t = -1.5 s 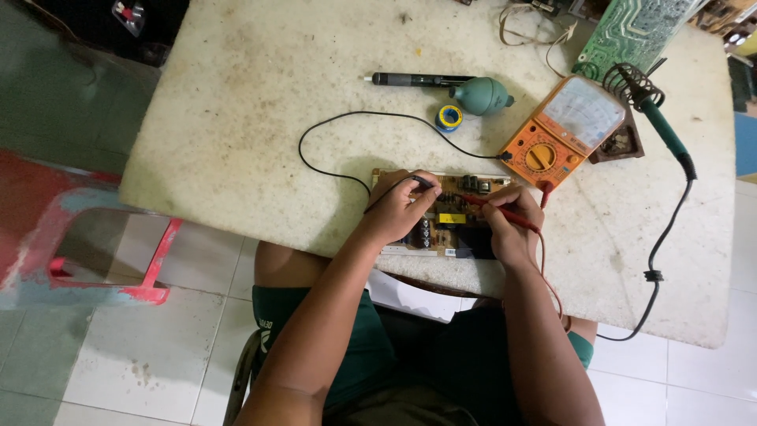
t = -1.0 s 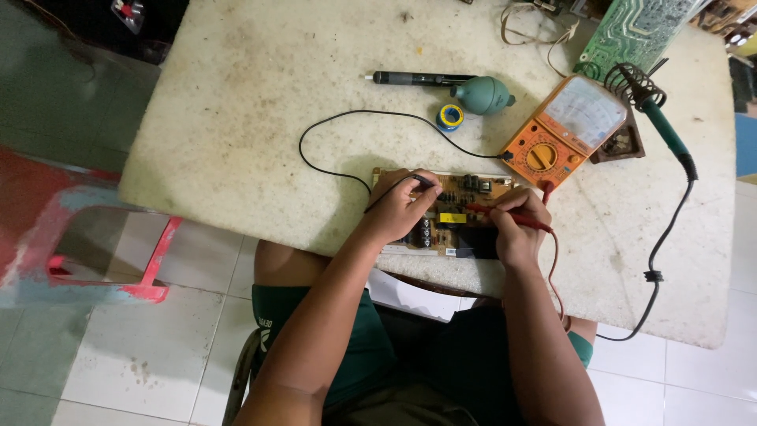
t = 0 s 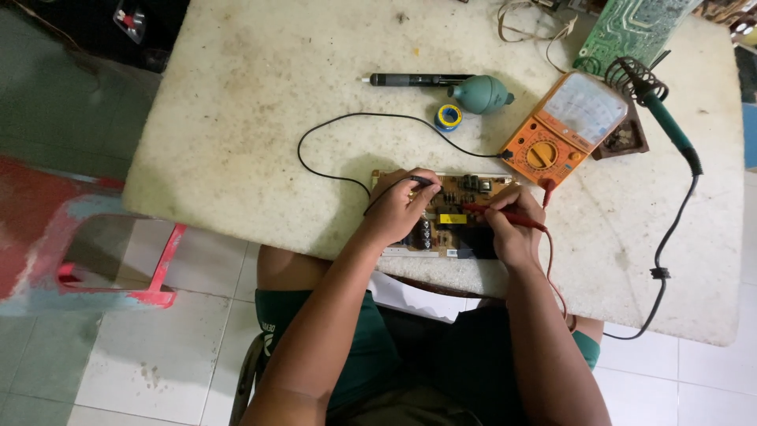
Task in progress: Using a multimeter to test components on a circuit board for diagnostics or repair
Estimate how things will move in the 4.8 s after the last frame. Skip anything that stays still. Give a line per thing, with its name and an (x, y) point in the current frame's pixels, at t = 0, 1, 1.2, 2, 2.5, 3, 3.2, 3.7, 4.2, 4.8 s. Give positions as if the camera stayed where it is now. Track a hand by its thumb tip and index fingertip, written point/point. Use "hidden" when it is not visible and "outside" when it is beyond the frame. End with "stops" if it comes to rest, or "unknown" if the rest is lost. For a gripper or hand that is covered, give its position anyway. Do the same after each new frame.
black multimeter probe: (421, 180) (422, 180) (423, 180) (422, 179) (427, 173) (435, 171) stops
left hand: (433, 180)/(438, 182) (434, 179)/(440, 183) (435, 180)/(439, 184) (433, 180)/(439, 183) (442, 177)/(447, 181) stops
right hand: (491, 209)/(498, 208) (487, 209)/(495, 212) (484, 208)/(491, 211) (481, 209)/(489, 208) (481, 209)/(487, 210) (482, 208)/(488, 208) (483, 208)/(489, 209) (484, 205)/(490, 206) (484, 209)/(487, 208) (480, 212)/(483, 213)

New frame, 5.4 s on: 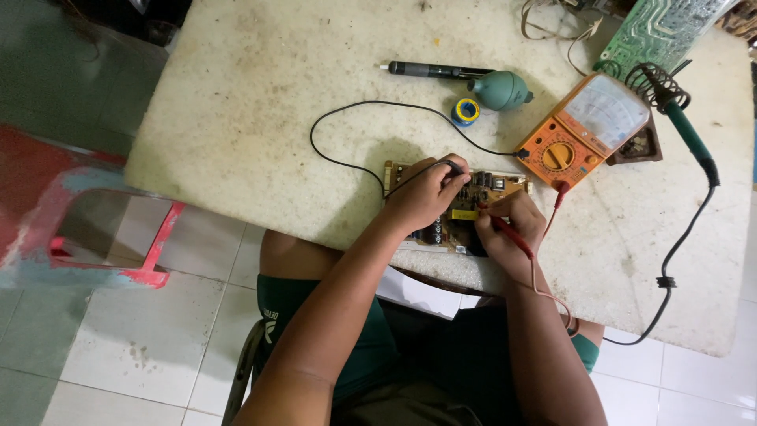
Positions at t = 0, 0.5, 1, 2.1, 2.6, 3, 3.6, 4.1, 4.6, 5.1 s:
red multimeter probe: (504, 227) (501, 231) (489, 235) (499, 229) stops

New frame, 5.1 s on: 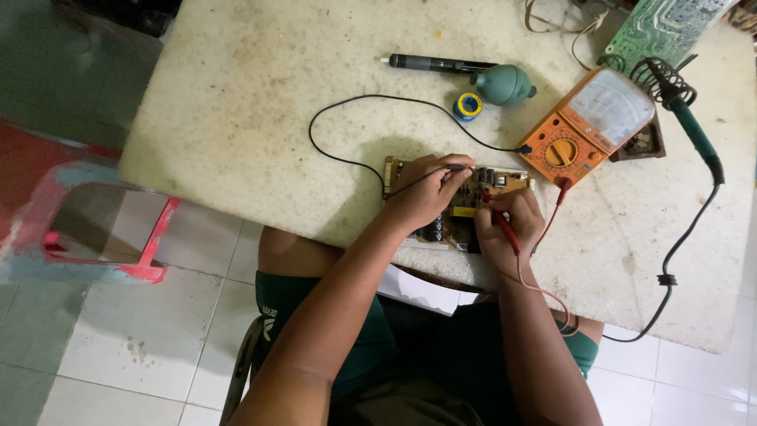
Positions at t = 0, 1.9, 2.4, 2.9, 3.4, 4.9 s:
black multimeter probe: (454, 167) (457, 176) (456, 177) (457, 177) (455, 176) (492, 202)
red multimeter probe: (503, 222) (503, 223) (503, 224) (545, 217) (557, 227) (544, 230)
left hand: (465, 165)/(479, 160) (466, 172)/(480, 166) (467, 173)/(480, 167) (467, 173)/(482, 166) (465, 173)/(482, 166) (500, 198)/(515, 193)
right hand: (494, 205)/(493, 206) (493, 206)/(492, 206) (494, 203)/(492, 206) (521, 200)/(529, 203) (550, 218)/(552, 221) (535, 218)/(535, 216)

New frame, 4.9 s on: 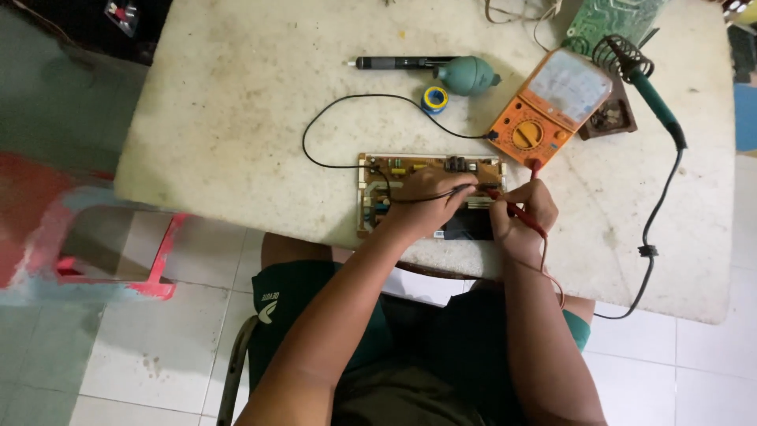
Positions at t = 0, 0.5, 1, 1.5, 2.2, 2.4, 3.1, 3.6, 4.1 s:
red multimeter probe: (517, 212) (515, 215) (508, 215) (504, 212) (507, 213) (506, 213) (510, 211) (558, 205) (551, 213)
right hand: (507, 202)/(506, 200) (505, 200)/(504, 201) (499, 200)/(500, 204) (497, 200)/(497, 203) (496, 200)/(497, 202) (498, 200)/(496, 202) (502, 199)/(503, 201) (536, 191)/(551, 200) (534, 210)/(541, 209)

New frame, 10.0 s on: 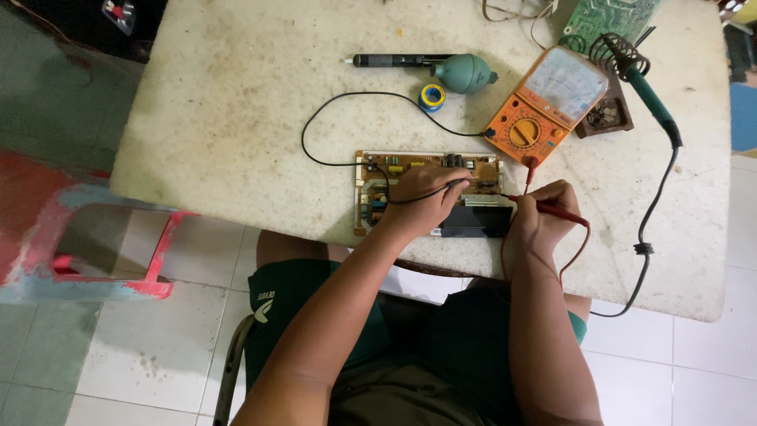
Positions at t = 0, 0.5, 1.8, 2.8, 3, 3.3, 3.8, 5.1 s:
red multimeter probe: (545, 208) (545, 210) (551, 204) (555, 199) (553, 199) (552, 200) (550, 199) (556, 189)
right hand: (523, 210)/(531, 208) (526, 209)/(532, 206) (523, 202)/(532, 200) (533, 193)/(544, 192) (528, 192)/(538, 189) (527, 192)/(536, 193) (527, 191)/(535, 191) (536, 182)/(550, 182)

